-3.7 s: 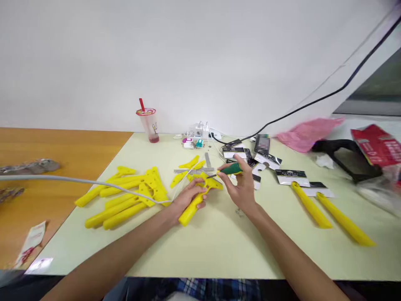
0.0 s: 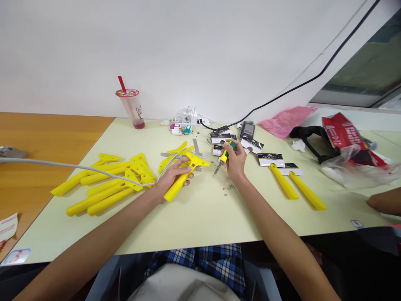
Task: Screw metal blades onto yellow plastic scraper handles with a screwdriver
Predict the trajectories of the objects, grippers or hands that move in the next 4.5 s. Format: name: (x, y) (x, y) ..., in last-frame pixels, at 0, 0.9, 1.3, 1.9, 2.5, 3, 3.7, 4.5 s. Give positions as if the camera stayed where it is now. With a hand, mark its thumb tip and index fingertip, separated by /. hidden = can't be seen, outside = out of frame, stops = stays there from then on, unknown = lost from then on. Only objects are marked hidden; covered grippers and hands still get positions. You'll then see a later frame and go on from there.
green and yellow screwdriver: (226, 155) (224, 151) (225, 151) (225, 151) (227, 150) (227, 150) (217, 155) (217, 152)
right hand: (224, 142)/(226, 142) (225, 140)/(228, 144) (226, 140)/(229, 144) (228, 139)/(231, 143) (229, 141)/(235, 137) (231, 139)/(234, 138) (214, 158)/(223, 138) (209, 156)/(224, 136)

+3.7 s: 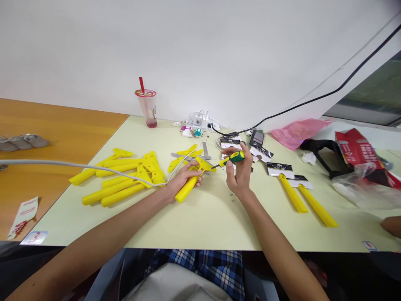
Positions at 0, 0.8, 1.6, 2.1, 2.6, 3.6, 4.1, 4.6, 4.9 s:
right hand: (226, 163)/(237, 144) (221, 160)/(238, 142) (222, 159)/(239, 141) (224, 160)/(243, 138) (225, 158)/(245, 138) (223, 156)/(228, 149) (218, 157)/(230, 154) (218, 159)/(224, 157) (216, 159)/(225, 156)

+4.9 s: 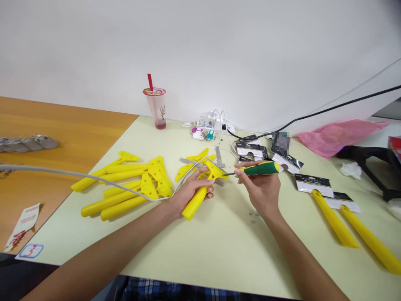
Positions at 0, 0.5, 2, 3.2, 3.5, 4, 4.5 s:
green and yellow screwdriver: (256, 170) (255, 169) (258, 184) (265, 169) (266, 169) (257, 180) (231, 200)
yellow scraper with blade: (200, 193) (201, 194) (203, 197) (199, 194) (201, 185) (191, 173) (183, 164)
black and white cardboard sleeve: hidden hidden (255, 171) (246, 166) (247, 162) (234, 169) (206, 195)
left hand: (217, 182)/(209, 171) (216, 183)/(207, 171) (222, 188)/(211, 172) (207, 189)/(205, 168) (215, 179)/(210, 160) (199, 158)/(193, 151) (179, 154)/(184, 147)
right hand: (234, 172)/(245, 168) (238, 173)/(249, 167) (240, 171)/(259, 193) (248, 172)/(262, 166) (251, 168)/(264, 164) (233, 178)/(253, 174) (208, 207)/(225, 196)

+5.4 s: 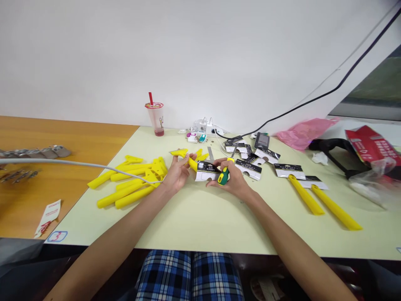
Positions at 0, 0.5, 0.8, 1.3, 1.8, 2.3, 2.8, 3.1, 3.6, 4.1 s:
green and yellow screwdriver: (224, 175) (226, 174) (224, 173) (228, 169) (225, 169) (224, 169) (226, 168) (230, 165) (235, 163) (234, 164)
yellow scraper with blade: (190, 161) (195, 164) (195, 165) (197, 165) (197, 163) (198, 162) (202, 166) (208, 171) (194, 155) (202, 157)
black and white cardboard sleeve: (207, 171) (208, 171) (207, 169) (208, 169) (205, 174) (205, 178) (208, 182) (214, 188) (207, 159) (215, 159)
left hand: (191, 154)/(184, 150) (196, 155)/(186, 147) (196, 156)/(189, 149) (195, 154)/(189, 147) (197, 156)/(184, 141) (196, 152)/(188, 141) (192, 153)/(191, 146) (198, 159)/(197, 154) (180, 152)/(179, 150) (189, 155)/(189, 151)
right hand: (207, 186)/(222, 172) (209, 189)/(222, 169) (206, 188)/(220, 170) (211, 177)/(221, 167) (211, 175)/(219, 166) (208, 177)/(218, 168) (211, 172)/(221, 165) (216, 165)/(225, 162) (223, 160)/(230, 159) (219, 164)/(229, 160)

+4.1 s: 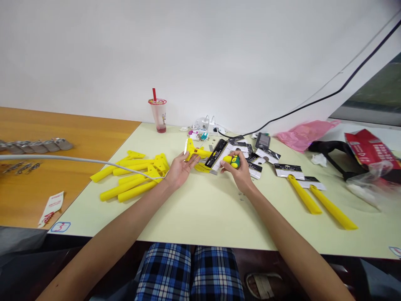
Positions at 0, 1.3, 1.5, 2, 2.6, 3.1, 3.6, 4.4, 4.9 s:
green and yellow screwdriver: (236, 161) (232, 165) (230, 166) (228, 167) (233, 165) (234, 167) (231, 168) (228, 167) (238, 167)
yellow scraper with blade: (204, 154) (203, 154) (202, 154) (204, 154) (212, 153) (217, 152) (215, 159) (213, 159) (230, 155)
black and white cardboard sleeve: (217, 156) (214, 162) (213, 164) (210, 164) (213, 160) (213, 156) (208, 146) (210, 165) (217, 148)
left hand: (191, 152)/(191, 147) (193, 149)/(192, 147) (192, 149)/(194, 148) (201, 153)/(202, 152) (208, 158)/(208, 153) (217, 170)/(212, 161) (203, 156)/(197, 153) (196, 150)/(202, 153) (191, 146)/(204, 150)
right hand: (221, 162)/(231, 158) (219, 166)/(225, 162) (218, 167)/(223, 163) (214, 167)/(221, 162) (217, 164)/(226, 160) (218, 166)/(228, 159) (216, 167)/(224, 160) (226, 169)/(220, 160) (232, 164)/(231, 156)

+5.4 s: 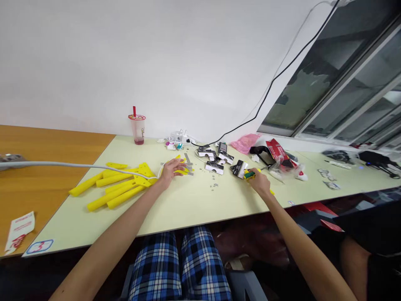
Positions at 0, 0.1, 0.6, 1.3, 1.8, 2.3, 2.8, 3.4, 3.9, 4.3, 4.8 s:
green and yellow screwdriver: (250, 175) (248, 175) (238, 173) (216, 167) (225, 165) (223, 165) (224, 165) (219, 169) (221, 173) stops
yellow scraper handle: (116, 193) (116, 193) (116, 193) (123, 185) (117, 184) (100, 183) (197, 190) (189, 180) stops
left hand: (182, 158)/(184, 161) (186, 162)/(184, 164) (184, 172)/(186, 169) (136, 184)/(133, 180) (129, 185)/(126, 185) (128, 180)/(131, 174) (206, 176)/(200, 178) (193, 166)/(193, 168) stops
right hand: (251, 179)/(249, 172) (251, 180)/(249, 173) (240, 177)/(237, 171) (213, 165)/(216, 163) (221, 162)/(224, 164) (220, 164)/(223, 164) (220, 164)/(223, 164) (213, 172)/(217, 168) (213, 177)/(218, 172) stops

